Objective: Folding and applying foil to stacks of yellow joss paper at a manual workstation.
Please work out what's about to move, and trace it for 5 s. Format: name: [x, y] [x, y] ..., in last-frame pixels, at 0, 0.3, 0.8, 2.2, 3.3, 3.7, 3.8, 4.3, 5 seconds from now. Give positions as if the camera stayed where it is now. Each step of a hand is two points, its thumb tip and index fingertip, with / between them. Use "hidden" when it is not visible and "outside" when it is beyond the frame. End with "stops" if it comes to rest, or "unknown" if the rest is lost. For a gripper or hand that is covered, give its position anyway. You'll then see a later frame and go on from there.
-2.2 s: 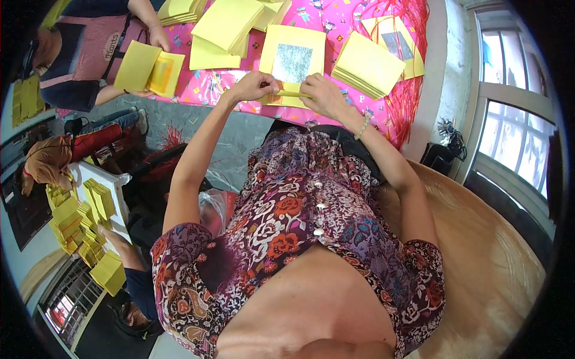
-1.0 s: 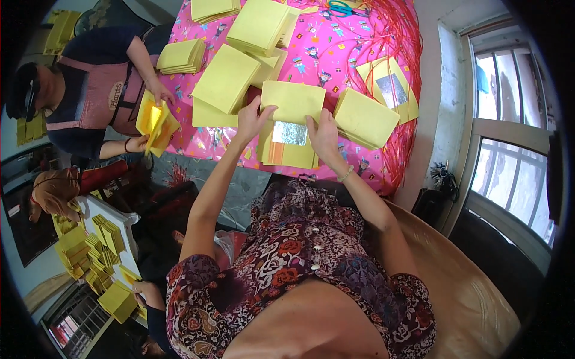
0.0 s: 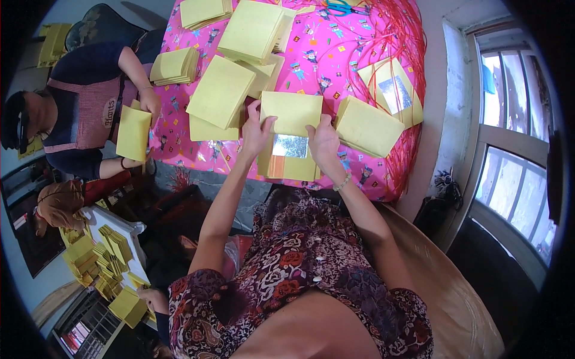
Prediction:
left hand: [274, 117]/[259, 101] [274, 117]/[259, 100] [275, 117]/[265, 105] [294, 123]/[281, 108] [287, 123]/[280, 108] [280, 123]/[274, 114] [280, 123]/[274, 114] [278, 117]/[267, 114] [275, 117]/[268, 111]
right hand: [308, 129]/[321, 123] [308, 129]/[321, 122] [309, 129]/[321, 122] [307, 126]/[314, 122] [301, 125]/[309, 119] [298, 126]/[310, 117] [298, 128]/[310, 119] [302, 125]/[306, 119] [323, 124]/[340, 113]

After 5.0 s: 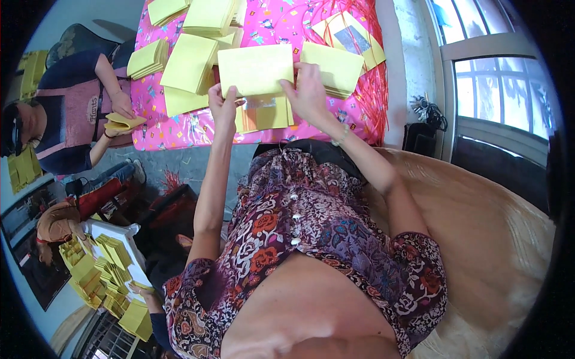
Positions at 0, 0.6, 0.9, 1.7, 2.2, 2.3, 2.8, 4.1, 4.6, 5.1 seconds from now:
yellow joss paper bundle with silver foil: [256, 70] [323, 63] [322, 68] [323, 73] [323, 70] [323, 68] [323, 63] stops
yellow joss paper bundle with silver foil: [263, 109] [263, 109] [263, 109] [263, 109] [263, 109] [263, 109] [263, 109] [246, 92] stops
left hand: [233, 85]/[227, 82] [303, 69]/[296, 65] [303, 75]/[293, 72] [303, 81]/[292, 72] [304, 77]/[302, 70] [303, 76]/[303, 70] [251, 103]/[251, 94] [254, 118]/[251, 117] [253, 118]/[249, 118] [251, 121]/[248, 118]
right hand: [283, 80]/[299, 66] [339, 73]/[344, 72] [338, 78]/[345, 78] [335, 83]/[346, 79] [338, 78]/[354, 72] [339, 75]/[354, 71] [308, 85]/[312, 74] [274, 114]/[281, 111] stops

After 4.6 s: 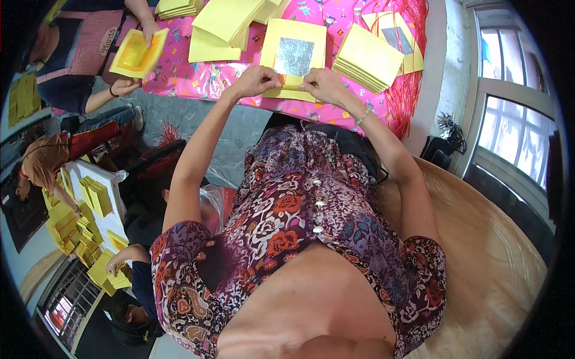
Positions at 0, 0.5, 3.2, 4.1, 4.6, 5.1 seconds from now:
yellow joss paper bundle with silver foil: [294, 57] [293, 56] [293, 44] [294, 40] stops
left hand: [278, 85]/[275, 84] [277, 89]/[273, 85] [267, 50]/[262, 44] [266, 45]/[268, 41] [287, 54]/[274, 39] [288, 56]/[276, 41]
right hand: [301, 87]/[308, 86] [301, 86]/[307, 85] [309, 64]/[322, 57] [308, 56]/[324, 51] [307, 55]/[324, 48] [301, 60]/[310, 56]

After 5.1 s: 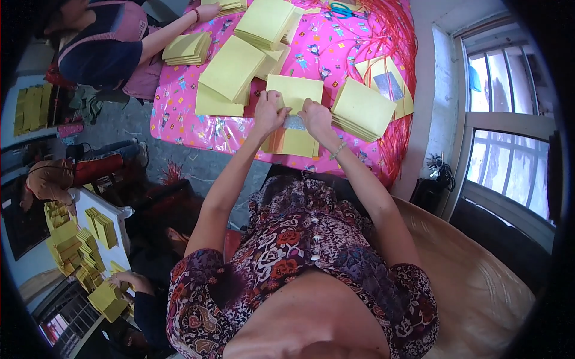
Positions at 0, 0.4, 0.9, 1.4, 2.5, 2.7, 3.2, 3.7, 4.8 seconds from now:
yellow joss paper bundle with silver foil: [295, 94] [295, 97] [295, 95] [296, 95] [290, 89] [287, 88] [318, 80] [351, 94] [350, 106]
left hand: [288, 109]/[278, 95] [291, 115]/[279, 97] [291, 114]/[281, 97] [276, 109]/[270, 97] [268, 98]/[253, 94] [267, 92]/[255, 90] [292, 85]/[289, 76] [330, 93]/[323, 92] [330, 104]/[324, 97]
right hand: [300, 113]/[307, 109] [300, 118]/[308, 113] [298, 115]/[308, 111] [297, 113]/[309, 109] [298, 111]/[301, 110] [294, 110]/[299, 108] [346, 96]/[348, 95] [369, 106]/[375, 108] [368, 118]/[377, 113]

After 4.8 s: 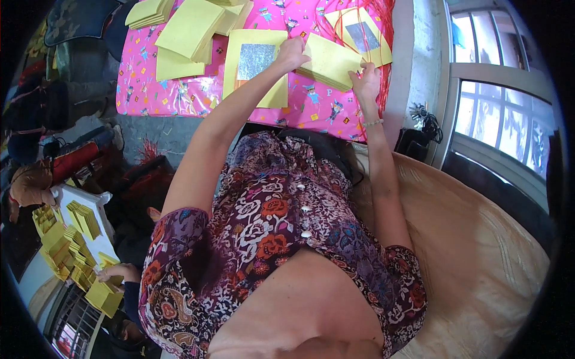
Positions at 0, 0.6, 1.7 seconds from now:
yellow joss paper bundle with silver foil: [331, 60] [337, 54] [347, 59]
left hand: [309, 58]/[301, 51] [305, 50]/[309, 48] [274, 108]/[272, 91]
right hand: [351, 72]/[361, 68] [360, 66]/[355, 61] [321, 105]/[316, 85]

